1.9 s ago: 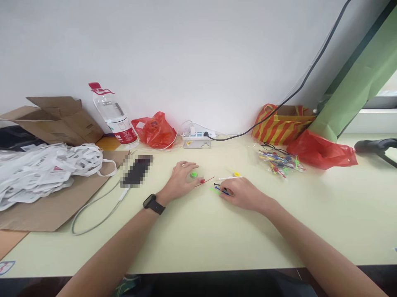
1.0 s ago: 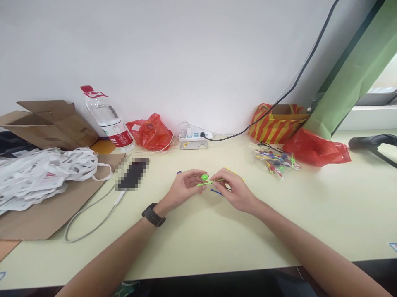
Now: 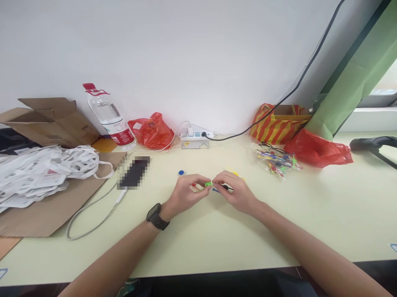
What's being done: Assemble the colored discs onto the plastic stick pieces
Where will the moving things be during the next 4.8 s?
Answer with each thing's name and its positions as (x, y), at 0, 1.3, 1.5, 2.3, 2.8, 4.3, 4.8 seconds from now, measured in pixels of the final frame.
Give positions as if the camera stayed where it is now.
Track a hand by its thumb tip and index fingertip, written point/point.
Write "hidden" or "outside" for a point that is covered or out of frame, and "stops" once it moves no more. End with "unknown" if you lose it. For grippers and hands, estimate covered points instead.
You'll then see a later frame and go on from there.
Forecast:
green disc: (208, 184) (206, 175) (211, 178) (235, 172) (232, 174) stops
green plastic stick: (210, 185) (206, 176) (213, 182) (229, 173) (232, 175) stops
blue disc: (181, 172) (181, 172) (181, 172) (182, 172) (182, 172) (209, 186) (210, 185)
blue plastic stick: (216, 190) (216, 190) (216, 190) (216, 190) (222, 197) (206, 184) (207, 188)
left hand: (211, 188)/(212, 184) (205, 177)/(205, 172) (210, 183)/(209, 177) (200, 177)/(202, 166) (186, 174)/(187, 174) (212, 186)/(217, 185) (210, 184)/(214, 185)
right hand: (217, 185)/(213, 188) (222, 175)/(221, 179) (216, 180)/(215, 181) (233, 174)/(233, 175) (233, 197)/(229, 200) (216, 188)/(212, 187) (217, 184)/(215, 184)

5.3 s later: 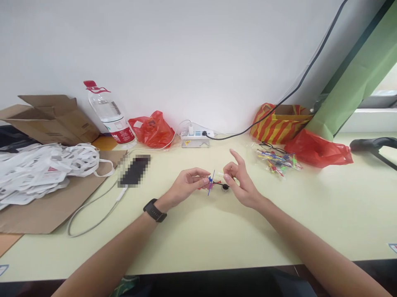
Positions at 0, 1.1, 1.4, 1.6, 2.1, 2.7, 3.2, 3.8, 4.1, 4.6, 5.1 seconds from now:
blue disc: (211, 180) (198, 177) stops
blue plastic stick: (211, 183) (199, 177) stops
small clear plastic bag: hidden hidden hidden (245, 152) (242, 150) (220, 152) (214, 143) (207, 131) (209, 152) (210, 154) (211, 145)
left hand: (210, 181)/(211, 176) (194, 166)/(197, 168) (194, 167)/(197, 168) (193, 167)/(195, 167) (193, 168)/(195, 167) (205, 162)/(193, 138) (203, 135)/(203, 132) (209, 154)/(207, 149) (203, 167)/(207, 161) (198, 160)/(203, 159) (205, 149)/(202, 148)
right hand: (225, 175)/(222, 159) (238, 161)/(236, 161) (237, 159)/(235, 155) (235, 154)/(240, 148) (236, 156)/(237, 153) (226, 149)/(229, 154) (232, 135)/(234, 139) (219, 145)/(225, 147) (219, 142)/(219, 142) (224, 144)/(223, 133) (223, 136)/(229, 131)

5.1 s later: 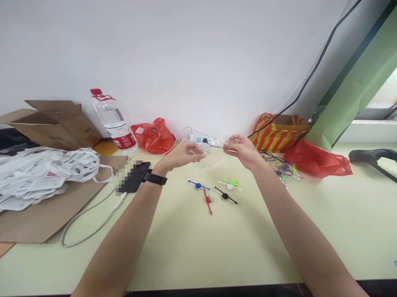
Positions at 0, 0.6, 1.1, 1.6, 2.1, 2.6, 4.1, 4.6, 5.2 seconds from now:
green disc: (233, 182) (233, 182) (233, 182) (233, 182) (233, 182) hidden (233, 169) (227, 139) (227, 136)
green plastic stick: (233, 184) (233, 184) (233, 184) (233, 184) (233, 184) hidden (234, 169) (229, 144) (230, 136)
blue disc: (198, 186) (198, 186) (198, 186) (198, 186) (198, 186) (200, 177) (193, 174) (207, 178) (211, 177)
blue plastic stick: (199, 186) (199, 186) (199, 186) (199, 186) (199, 186) (198, 177) (191, 176) (207, 178) (211, 178)
yellow stick with disc: (237, 183) (237, 183) (237, 183) (237, 183) (237, 183) hidden (238, 172) (222, 146) (208, 176)
small clear plastic bag: (212, 153) (211, 151) (208, 155) (207, 165) (200, 153) (187, 147) (196, 165) (208, 167) (209, 169)
left hand: (206, 157)/(203, 156) (207, 149)/(205, 150) (207, 154)/(218, 152) (218, 170)/(222, 171) (196, 163)/(202, 150) (190, 163)/(191, 154) (202, 170)/(210, 163) (208, 173)/(221, 164) (209, 173)/(225, 162)
right hand: (223, 144)/(230, 140) (224, 139)/(226, 139) (211, 155)/(212, 153) (211, 186)/(209, 183) (214, 160)/(213, 160) (209, 176)/(208, 180) (225, 168)/(227, 167) (225, 129)/(226, 132) (230, 126)/(234, 131)

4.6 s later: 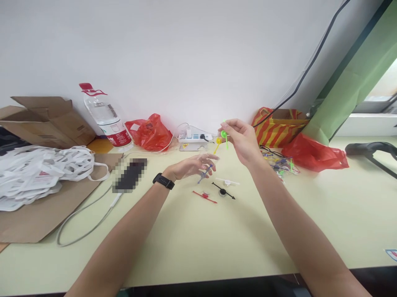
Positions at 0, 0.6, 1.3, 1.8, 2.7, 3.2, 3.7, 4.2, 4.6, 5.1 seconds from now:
green disc: (223, 134) (224, 130) (201, 164) (199, 165) (198, 165) (197, 165) (201, 170) (203, 169) (197, 165) (193, 164)
green plastic stick: (226, 139) (226, 130) (202, 166) (199, 166) (198, 168) (198, 169) (200, 171) (202, 172) (197, 168) (193, 166)
blue disc: (204, 174) (208, 174) (201, 169) (198, 169) (196, 170) (195, 171) (197, 174) (198, 175) (195, 170) (192, 169)
blue plastic stick: (204, 174) (208, 174) (202, 170) (199, 170) (197, 170) (197, 170) (198, 174) (199, 175) (196, 170) (192, 169)
red stick with disc: (205, 196) (205, 196) (205, 196) (205, 196) (205, 196) (205, 196) (205, 196) (205, 196) (205, 196) (206, 188)
black stick with disc: (223, 191) (223, 191) (223, 191) (223, 191) (223, 191) (224, 192) (223, 138) (196, 167) (190, 164) (187, 163)
white stick with disc: (227, 182) (227, 182) (227, 182) (227, 155) (197, 159) (195, 161) (198, 165) hidden hidden hidden
yellow stick with disc: (218, 141) (205, 172) (199, 169) (197, 169) hidden hidden hidden hidden hidden hidden
small clear plastic bag: (205, 163) (206, 165) (200, 162) (198, 162) (196, 162) (195, 162) (198, 165) (199, 166) (193, 162) (189, 159)
left hand: (205, 169)/(219, 160) (206, 169)/(223, 158) (200, 161)/(215, 150) (198, 160)/(211, 150) (195, 158)/(210, 147) (195, 157)/(209, 148) (201, 159)/(213, 154) (203, 162)/(210, 158) (192, 153)/(206, 147) (187, 150)/(199, 148)
right hand: (221, 124)/(223, 127) (227, 121)/(231, 126) (227, 164)/(228, 164) (222, 154)/(221, 151) (218, 153)/(220, 156) (217, 193)/(211, 190) (231, 130)/(235, 131) (200, 154)/(201, 159) (206, 154)/(211, 159) (202, 193)/(204, 192)

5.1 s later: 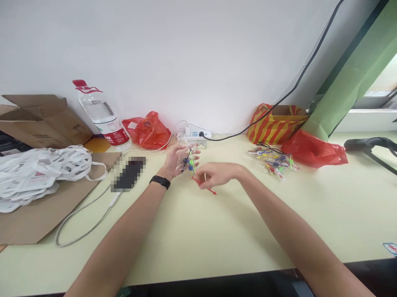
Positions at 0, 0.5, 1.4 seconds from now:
green disc: (192, 163) (201, 168) (200, 171)
green plastic stick: (192, 164) (201, 171) (200, 172)
blue disc: (190, 167) (199, 173) (197, 171)
blue plastic stick: (191, 167) (199, 172) (197, 171)
red stick with disc: (205, 186) (215, 135) (192, 172)
black stick with disc: (185, 161) (196, 166) (196, 165)
small clear plastic bag: (188, 158) (198, 163) (195, 166)
left hand: (186, 148)/(198, 146) (199, 155)/(213, 150) (196, 158)/(207, 150)
right hand: (202, 191)/(203, 190) (215, 126)/(220, 126) (205, 154)/(203, 156)

